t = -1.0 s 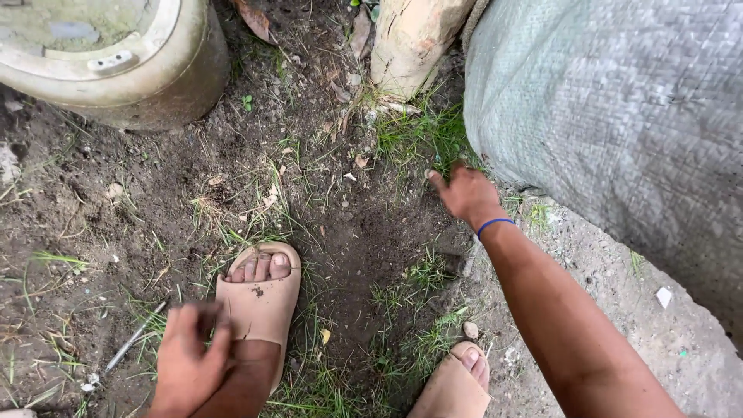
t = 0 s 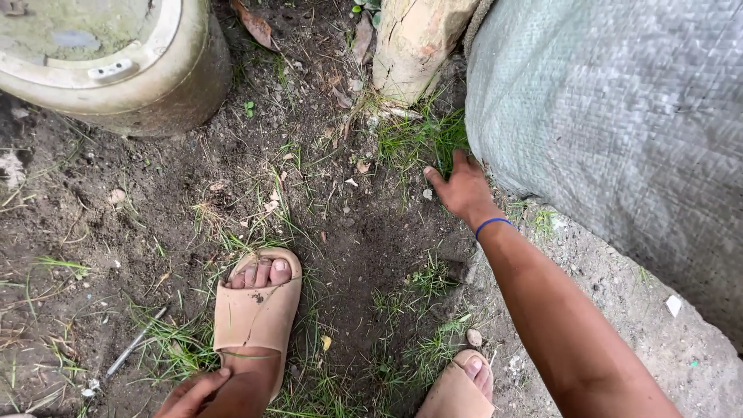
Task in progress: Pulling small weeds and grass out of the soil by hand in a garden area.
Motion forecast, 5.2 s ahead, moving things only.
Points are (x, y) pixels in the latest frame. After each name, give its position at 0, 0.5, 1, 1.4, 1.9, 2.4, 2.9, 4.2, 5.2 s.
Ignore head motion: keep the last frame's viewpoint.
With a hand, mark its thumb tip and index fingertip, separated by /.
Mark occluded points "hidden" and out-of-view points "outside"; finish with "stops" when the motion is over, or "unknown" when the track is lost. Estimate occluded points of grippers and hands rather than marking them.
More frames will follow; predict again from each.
dark green grass tuft: (450, 136) (450, 136) (450, 136) (450, 108) (420, 160) hidden hidden hidden hidden
light green grass tuft: (399, 138) (399, 138) (399, 138) (399, 138) (399, 138) (391, 133) (377, 200) (401, 224) (401, 224)
left hand: (227, 371)/(230, 378) (227, 394)/(236, 378) (315, 323)/(318, 294) (302, 327)/(310, 317) (307, 328)/(307, 322) (309, 329)/(310, 318) (309, 330)/(308, 319) (306, 330)/(307, 318) (305, 330)/(303, 323)
right hand: (427, 168)/(458, 151) (453, 181)/(447, 178) (431, 156)/(479, 150) (445, 108)/(437, 120) (405, 174)/(420, 165) (390, 139)/(394, 136) (387, 208)/(386, 218) (367, 124)/(395, 126) (383, 138)/(400, 144)

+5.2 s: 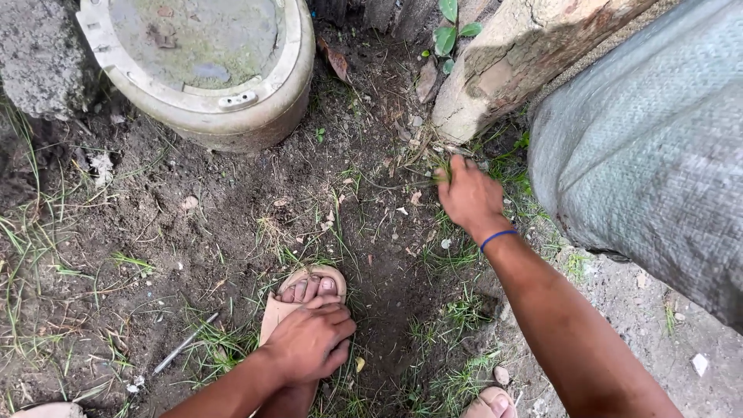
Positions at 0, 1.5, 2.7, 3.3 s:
small bunch of grass blades: hidden (462, 191) (431, 260) (441, 281)
right hand: (437, 172)/(452, 179) (465, 207)/(464, 215) (433, 261)/(440, 276) (462, 247)/(465, 266)

